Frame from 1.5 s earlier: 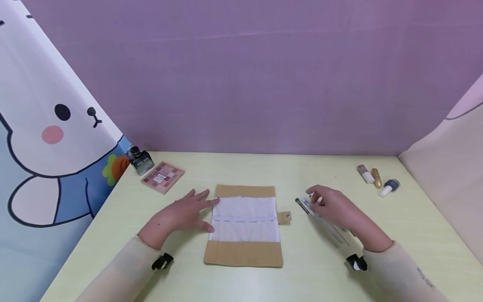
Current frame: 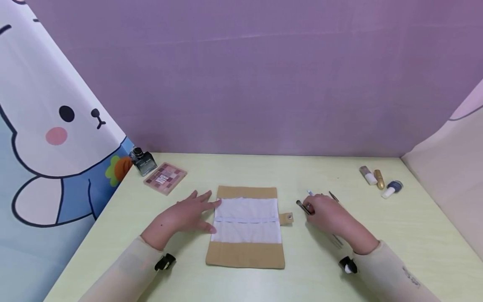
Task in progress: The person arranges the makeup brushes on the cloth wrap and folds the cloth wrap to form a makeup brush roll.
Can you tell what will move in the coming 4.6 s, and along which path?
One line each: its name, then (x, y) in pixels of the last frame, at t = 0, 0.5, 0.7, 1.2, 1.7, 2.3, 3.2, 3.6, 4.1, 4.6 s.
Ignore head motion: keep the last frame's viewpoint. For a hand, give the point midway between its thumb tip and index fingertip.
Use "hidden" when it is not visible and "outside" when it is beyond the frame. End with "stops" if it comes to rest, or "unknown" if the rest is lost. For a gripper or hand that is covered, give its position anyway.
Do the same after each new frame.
cream brush with dark head: (318, 225) (318, 221) (316, 218) (286, 203) (244, 188) (228, 190) (221, 208) (221, 216) (220, 221) (220, 222)
right hand: (304, 213) (305, 210) (303, 206) (281, 189) (246, 174) (230, 178) (220, 192) (220, 200) (219, 208) (229, 198)

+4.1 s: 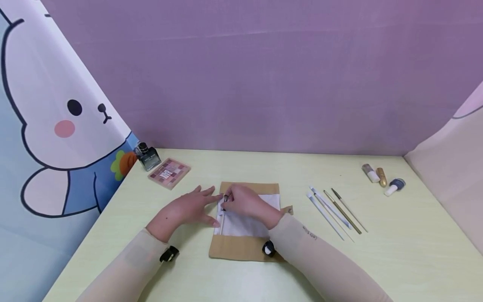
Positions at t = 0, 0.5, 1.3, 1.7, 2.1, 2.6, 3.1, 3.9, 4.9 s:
white brush with fluffy white head: (325, 216) (325, 216) (325, 216) (325, 216) (325, 216) (328, 218) (326, 218) (312, 207) (251, 186)
right hand: (222, 203) (232, 193) (282, 178) (300, 184) (311, 194) (314, 204) (314, 204) (301, 191) (254, 168)

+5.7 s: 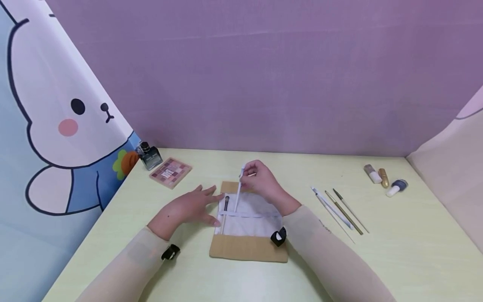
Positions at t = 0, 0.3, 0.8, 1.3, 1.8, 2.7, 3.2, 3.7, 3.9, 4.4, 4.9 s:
white brush with fluffy white head: (239, 192) (237, 197) (236, 202) (235, 209) (234, 214) (234, 218) stops
right hand: (240, 175) (238, 179) (236, 184) (235, 192) (234, 199) (237, 200) (260, 187) (289, 182) (303, 183) (318, 196) (319, 201)

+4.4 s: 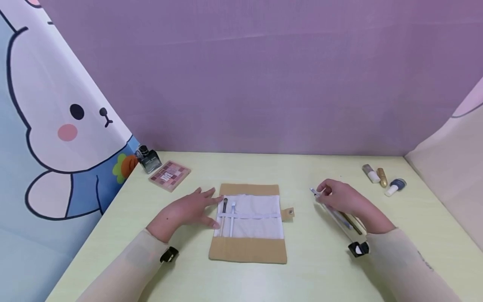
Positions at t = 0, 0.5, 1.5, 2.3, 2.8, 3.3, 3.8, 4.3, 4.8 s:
thin white brush with small dark tip: (332, 216) (332, 217) (329, 217) (298, 199) (277, 190) (254, 182) (249, 192) (247, 205) (245, 213)
right hand: (316, 196) (318, 201) (313, 198) (290, 177) (273, 168) (257, 165) (251, 177) (247, 185) (245, 197)

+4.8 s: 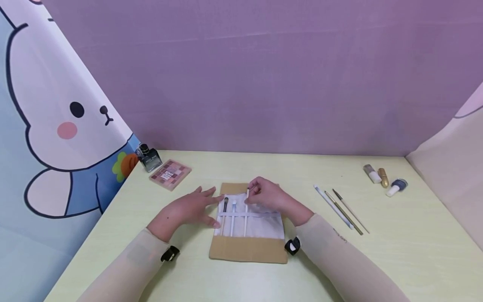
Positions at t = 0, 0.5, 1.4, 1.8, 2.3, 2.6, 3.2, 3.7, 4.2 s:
pale blue makeup brush: (333, 207) (333, 207) (333, 207) (333, 207) (333, 207) (334, 208) (328, 207) (310, 200) (289, 185)
right hand: (245, 197) (244, 204) (264, 189) (295, 182) (317, 189) (322, 194) (317, 197) (302, 184) (286, 170)

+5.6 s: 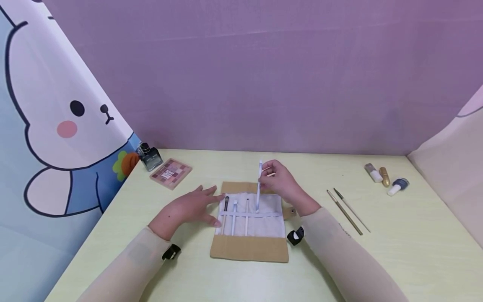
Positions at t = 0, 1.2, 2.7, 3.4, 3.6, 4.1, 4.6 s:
pale blue makeup brush: (259, 186) (257, 207) (257, 218) stops
right hand: (259, 175) (254, 190) (256, 197) (283, 179) (295, 176) (318, 181) (329, 188)

